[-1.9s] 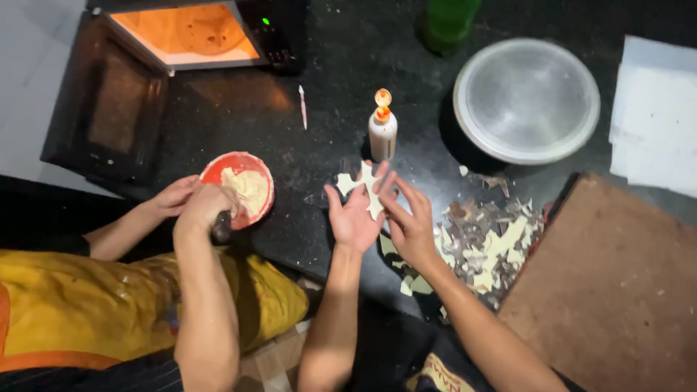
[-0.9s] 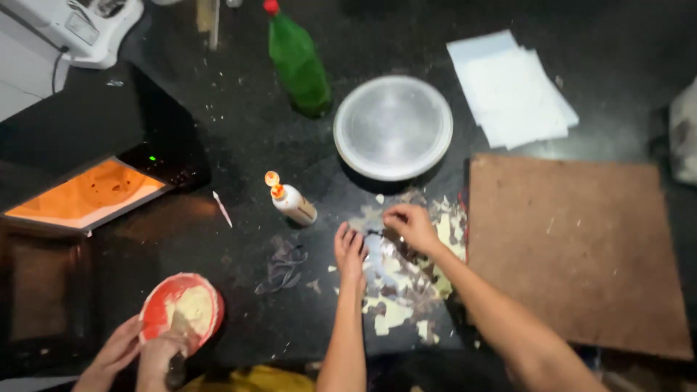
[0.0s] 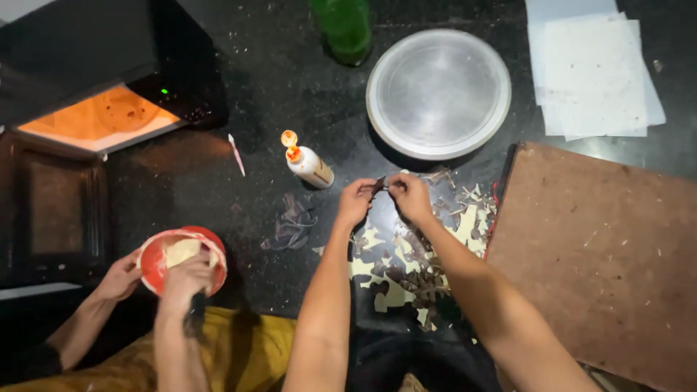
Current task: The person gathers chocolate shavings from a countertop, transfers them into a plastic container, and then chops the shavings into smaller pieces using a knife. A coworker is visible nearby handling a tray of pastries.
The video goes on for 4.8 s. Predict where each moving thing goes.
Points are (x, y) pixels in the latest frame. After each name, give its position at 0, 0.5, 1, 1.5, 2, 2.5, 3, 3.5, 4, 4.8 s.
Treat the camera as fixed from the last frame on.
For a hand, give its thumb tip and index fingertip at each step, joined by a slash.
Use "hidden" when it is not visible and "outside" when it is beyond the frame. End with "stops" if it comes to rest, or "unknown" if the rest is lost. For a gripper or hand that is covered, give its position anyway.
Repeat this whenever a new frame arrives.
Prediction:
square brown wooden board: (608, 264) (608, 264) (608, 264) (608, 264) (608, 264) (573, 222) (600, 247) (610, 235) (591, 223) (591, 223)
left hand: (370, 193)/(374, 186) (360, 200)/(358, 187) (346, 205)/(350, 196) (365, 208)/(370, 201) (352, 231)/(340, 211) (425, 231)/(409, 203) (411, 209)/(405, 191) (411, 192)/(403, 185) (373, 190)/(367, 180) (378, 196)/(384, 176)
right hand: (391, 191)/(390, 183) (402, 189)/(402, 175) (368, 195)/(359, 216) (483, 102)/(407, 93) (447, 209)/(456, 178) (633, 308)/(690, 309) outside outside (442, 211)/(439, 202) (420, 250)/(420, 238)

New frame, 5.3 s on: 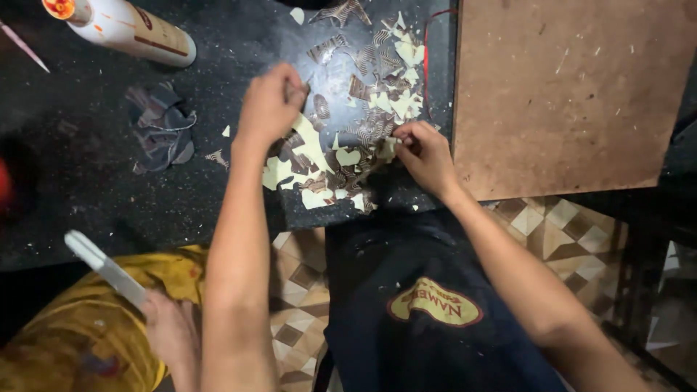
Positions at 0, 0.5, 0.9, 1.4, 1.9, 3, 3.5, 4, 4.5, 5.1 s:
pile of white and dark chocolate shavings: (346, 125) (346, 125) (346, 125) (346, 125) (346, 125) (341, 116) (333, 109) (325, 122) (334, 137) (320, 138)
thin red ribbon: (426, 57) (426, 57) (426, 57) (426, 57) (426, 57) (428, 80) (504, 40) (509, 49) stops
left hand: (297, 93)/(296, 86) (305, 195)/(304, 188) (410, 201)/(409, 197) (415, 160)/(398, 122) (303, 182)/(277, 168) (315, 160)/(250, 136) (282, 130)/(216, 99) (315, 146)/(276, 83) (324, 132)/(312, 111) (320, 191)/(298, 136)
right hand: (397, 145)/(397, 135) (388, 185)/(373, 165) (425, 202)/(422, 184) unknown

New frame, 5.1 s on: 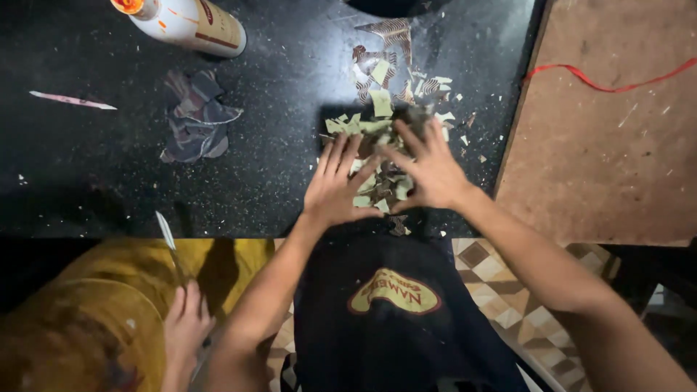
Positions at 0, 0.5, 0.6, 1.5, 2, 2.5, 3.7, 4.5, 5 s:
pile of white and dark chocolate shavings: (383, 152) (383, 138) (388, 137) (387, 109) (391, 122) (422, 124) (403, 114) (417, 130) (406, 140)
left hand: (382, 211)/(372, 149) (364, 145)/(366, 123) (366, 132)/(364, 119) (368, 86)/(358, 99) (376, 68)/(360, 41) (443, 135)/(425, 83) (412, 108)/(399, 78) (432, 101)/(425, 86) (383, 72)/(365, 111)
right hand: (394, 208)/(383, 143) (388, 146)/(381, 121) (393, 132)/(393, 121) (377, 140)/(373, 115) (397, 166)/(408, 131) (391, 152)/(417, 102) (381, 145)/(400, 103) (393, 144)/(422, 100) (416, 137)/(432, 137)

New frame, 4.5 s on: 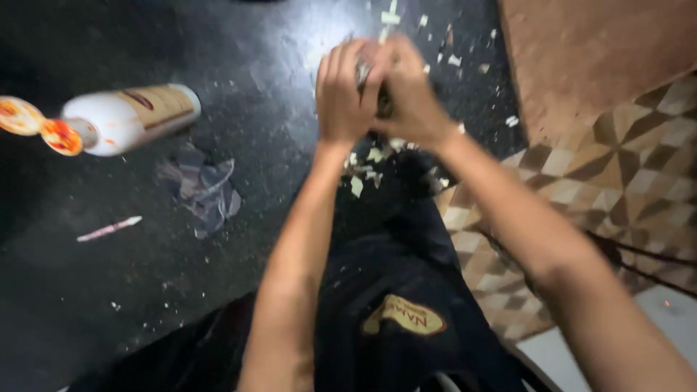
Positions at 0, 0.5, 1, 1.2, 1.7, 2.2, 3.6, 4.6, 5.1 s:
pile of white and dark chocolate shavings: (378, 98) (366, 104) (379, 103) (366, 111) (356, 98) (354, 86) (367, 81) (362, 79) (364, 67)
left hand: (375, 66)/(364, 48) (310, 64)/(316, 108) (348, 118)/(327, 93) (376, 123)/(341, 78) (338, 30)/(343, 59) (313, 45)/(320, 64) (361, 105)/(334, 73) (332, 54)/(343, 67) (326, 56)/(334, 72)
right hand: (361, 123)/(365, 68) (379, 108)/(395, 101) (406, 181)/(414, 108) (367, 159)/(368, 98) (357, 97)/(355, 70) (387, 92)/(385, 83) (357, 135)/(353, 78) (378, 79)/(369, 61) (385, 62)/(382, 72)

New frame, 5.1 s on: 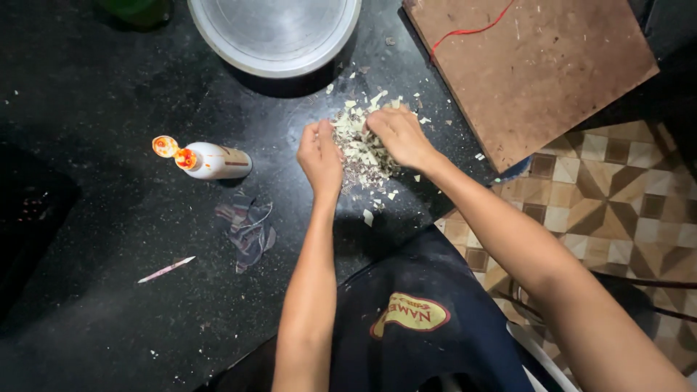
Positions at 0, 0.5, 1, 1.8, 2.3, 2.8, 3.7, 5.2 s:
pile of white and dark chocolate shavings: (365, 142) (357, 145) (358, 139) (396, 153) stops
dark-handled chopping knife: hidden hidden hidden hidden hidden (544, 84) (496, 118) (417, 93)
left hand: (326, 123)/(333, 134) (322, 131)/(326, 139) (389, 108)/(375, 120) (542, 71)/(527, 57) (546, 91)/(530, 76) (546, 100)/(537, 96) (370, 120)/(352, 104) (410, 129)/(404, 113)
right hand: (369, 120)/(370, 129) (353, 138)/(379, 127) (432, 94)/(438, 73) (617, 75)/(617, 69) (544, 51)/(541, 42) (546, 92)/(541, 90) (501, 147)/(503, 147) (435, 127)/(435, 81)

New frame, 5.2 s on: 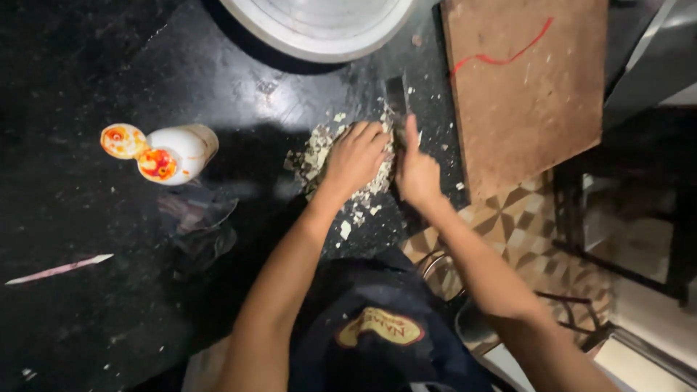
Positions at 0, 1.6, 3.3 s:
dark-handled chopping knife: (399, 118) (380, 137) (388, 123)
right hand: (404, 154)/(420, 114) (393, 179)/(388, 129) (418, 134)/(384, 115)

